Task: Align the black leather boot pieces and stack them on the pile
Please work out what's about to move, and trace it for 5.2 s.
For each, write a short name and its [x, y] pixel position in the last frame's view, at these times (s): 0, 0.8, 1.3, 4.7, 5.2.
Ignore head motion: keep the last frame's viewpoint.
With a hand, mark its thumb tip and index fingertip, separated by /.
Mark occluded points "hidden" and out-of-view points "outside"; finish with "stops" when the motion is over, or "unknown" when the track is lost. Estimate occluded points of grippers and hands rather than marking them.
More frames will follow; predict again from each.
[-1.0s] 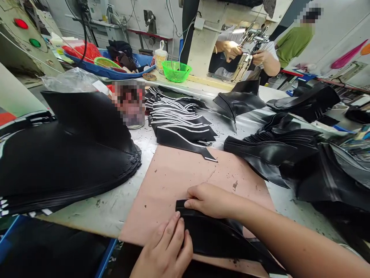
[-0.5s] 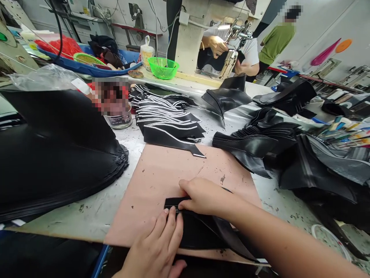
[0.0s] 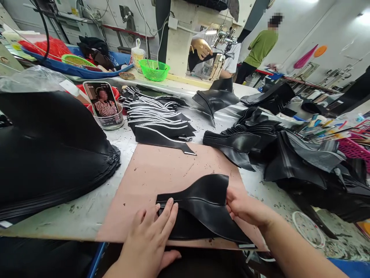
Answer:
flat black leather strip: [188, 229] [211, 229] [224, 225] hidden hidden
curved black leather heel piece: [205, 201] [204, 196] [207, 194] hidden hidden
large black leather boot panel: [46, 153] [46, 153] [46, 153] outside [116, 176]
left hand: [181, 252]/[178, 206] [199, 262]/[196, 208] [206, 254]/[208, 212] outside [81, 99]/[111, 105]
right hand: [226, 199]/[204, 189] [214, 197]/[208, 178] [221, 199]/[218, 183] unknown

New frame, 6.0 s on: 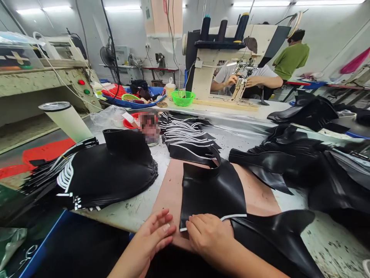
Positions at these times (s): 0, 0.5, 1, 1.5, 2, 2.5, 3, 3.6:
large black leather boot panel: [212, 193] [212, 194] [215, 192] [216, 192] [216, 192] [217, 190] [213, 195] [219, 188]
left hand: [172, 226]/[170, 213] [192, 223]/[181, 215] [189, 230]/[187, 217] [192, 228]/[185, 221] [189, 228]/[184, 220] [189, 230]/[187, 221] [191, 225]/[189, 223] [197, 215]/[196, 213]
right hand: [193, 229]/[188, 232] [190, 229]/[186, 237] [192, 237]/[195, 235] [195, 235]/[195, 237] [194, 230]/[190, 236] [200, 231]/[196, 235] [223, 210]/[229, 204] outside

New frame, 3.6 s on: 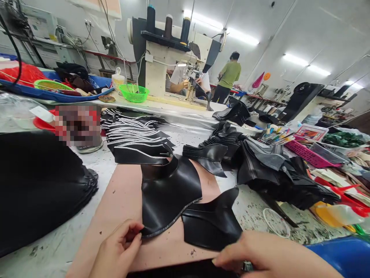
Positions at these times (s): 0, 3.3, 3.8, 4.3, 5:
flat black leather strip: [203, 236] [187, 242] [197, 235] [203, 226] [212, 226]
curved black leather heel piece: [220, 213] [195, 227] [197, 221] [201, 211] [205, 208]
large black leather boot panel: [169, 193] [172, 207] [170, 207] [165, 203] [165, 202]
right hand: outside/[214, 273] [193, 213]/[197, 217] [196, 207]/[199, 210] [201, 200]/[203, 201] [204, 193]/[206, 196]

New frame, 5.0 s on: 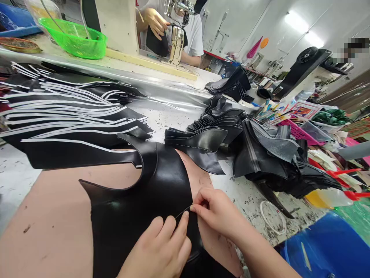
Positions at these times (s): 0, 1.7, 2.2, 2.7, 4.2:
large black leather boot panel: [142, 208] [177, 83] stops
flat black leather strip: [72, 154] [6, 177] [94, 254] outside outside
right hand: [193, 204]/[196, 210] [60, 190]/[35, 182] unknown

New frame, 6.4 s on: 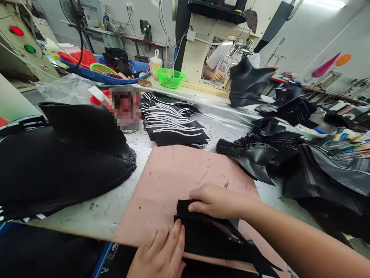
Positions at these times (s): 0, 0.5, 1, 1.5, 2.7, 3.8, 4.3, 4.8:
flat black leather strip: [208, 242] [205, 242] [207, 239] [200, 238] [230, 242] [233, 239] [200, 245] [236, 238]
curved black leather heel piece: [223, 222] [216, 220] [220, 222] [231, 228] [227, 208] [230, 206] [225, 205] [252, 206]
large black leather boot panel: [69, 158] [69, 158] [69, 158] [69, 158] [69, 158] [69, 158] [59, 155] [63, 161]
left hand: [185, 252]/[186, 229] [184, 250]/[185, 229] [186, 253]/[186, 230] [196, 268]/[194, 215] outside/[224, 226] [228, 260]/[229, 228] [66, 192]/[63, 191] [45, 168]/[58, 185]
right hand: [190, 208]/[196, 212] [183, 207]/[187, 213] [191, 208]/[193, 203] [247, 199]/[228, 208] [236, 215]/[232, 193] [272, 261]/[252, 237] [217, 219]/[202, 209] [231, 208]/[225, 211]

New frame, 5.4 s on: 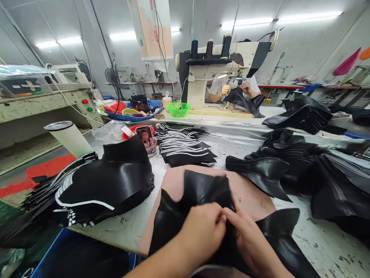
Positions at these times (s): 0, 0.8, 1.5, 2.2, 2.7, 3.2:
flat black leather strip: [280, 266] [280, 266] [280, 266] [280, 266] [240, 245] [263, 251]
curved black leather heel piece: [280, 236] [280, 236] [280, 236] [280, 236] [275, 229] [296, 227]
large black leather boot panel: [191, 212] [207, 218] [207, 220] [213, 200] [215, 194] [214, 193]
left hand: [216, 213]/[221, 220] [182, 266]/[175, 270] [183, 263]/[167, 268] [182, 230]/[190, 227] [189, 218]/[190, 217] [195, 221]/[196, 220]
right hand: [226, 207]/[221, 188] outside [186, 273]/outside [261, 195]/[273, 197] [250, 246]/[235, 241] [247, 210]/[246, 209]

